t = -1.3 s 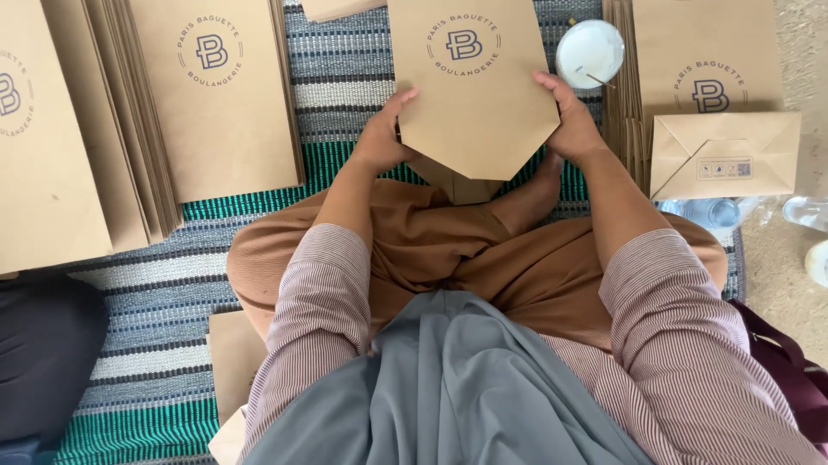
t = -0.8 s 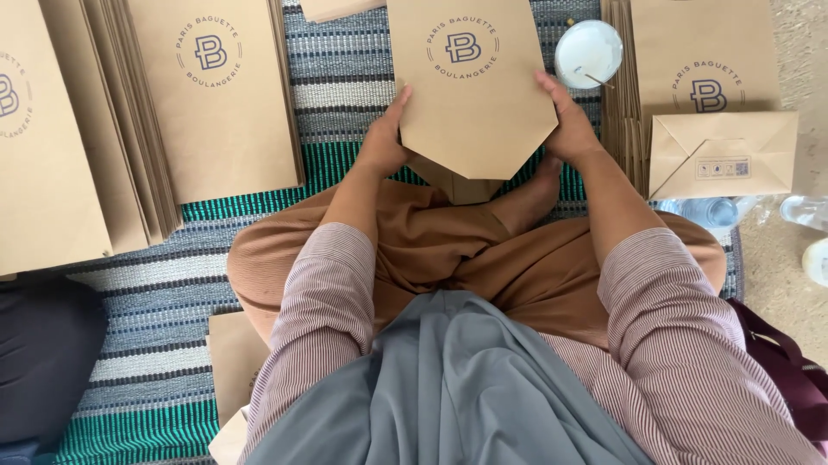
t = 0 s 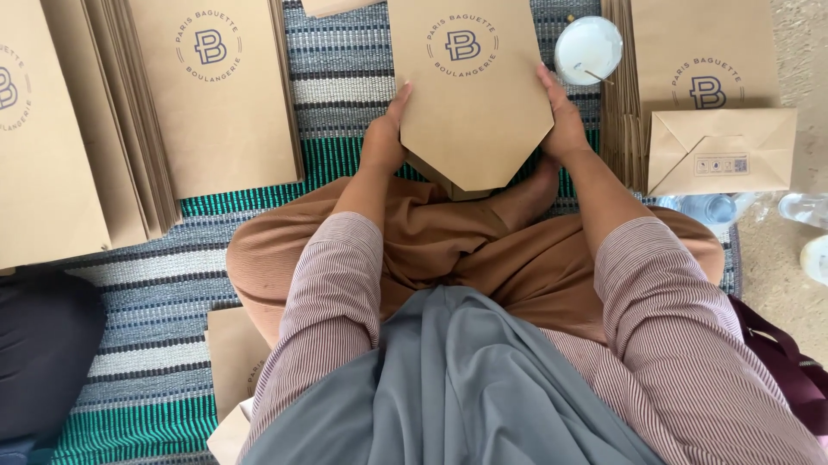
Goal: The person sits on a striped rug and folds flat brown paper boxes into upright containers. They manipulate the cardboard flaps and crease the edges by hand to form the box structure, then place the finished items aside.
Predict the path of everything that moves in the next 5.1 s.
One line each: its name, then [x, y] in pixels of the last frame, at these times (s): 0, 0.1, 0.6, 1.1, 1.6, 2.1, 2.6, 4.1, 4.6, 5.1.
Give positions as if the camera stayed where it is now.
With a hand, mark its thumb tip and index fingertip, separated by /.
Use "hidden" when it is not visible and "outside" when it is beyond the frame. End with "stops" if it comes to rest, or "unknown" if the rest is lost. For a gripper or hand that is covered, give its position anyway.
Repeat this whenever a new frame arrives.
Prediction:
brown Paris Baguette paper bag with angled bottom flaps: [468, 84] [469, 87] [470, 86] [466, 86] [465, 94] [463, 100] [463, 101] stops
left hand: [407, 133]/[401, 83] [406, 135]/[407, 85] [404, 135]/[416, 90] [400, 135]/[411, 94] [393, 134]/[421, 108] [407, 154]/[417, 111] [394, 148]/[425, 120] [416, 143]/[416, 132] [417, 110]/[398, 113] [416, 129]/[399, 137]
right hand: [526, 111]/[541, 64] [525, 115]/[536, 67] [524, 111]/[529, 72] [527, 115]/[526, 76] [538, 116]/[517, 95] [548, 132]/[515, 110] [537, 132]/[514, 120] [512, 155]/[500, 126] [512, 110]/[531, 100] [517, 109]/[530, 99]

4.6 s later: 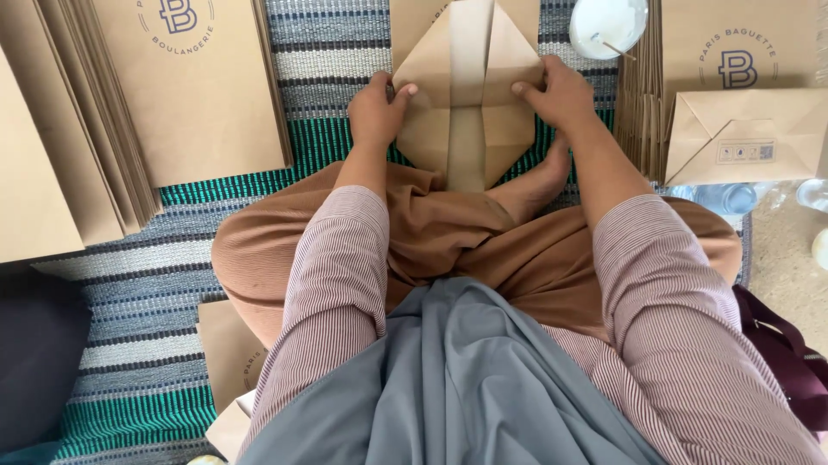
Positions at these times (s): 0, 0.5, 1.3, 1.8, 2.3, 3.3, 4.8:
left hand: [412, 85]/[391, 88] [411, 107]/[393, 116] [399, 95]/[387, 105] [401, 86]/[392, 91] [396, 107]/[398, 97] [395, 135]/[412, 111] [404, 89]/[385, 63]
right hand: [517, 85]/[537, 74] [521, 83]/[536, 72] [520, 79]/[535, 76] [518, 78]/[540, 77] [521, 113]/[513, 108] [525, 142]/[501, 108] [503, 92]/[534, 71]

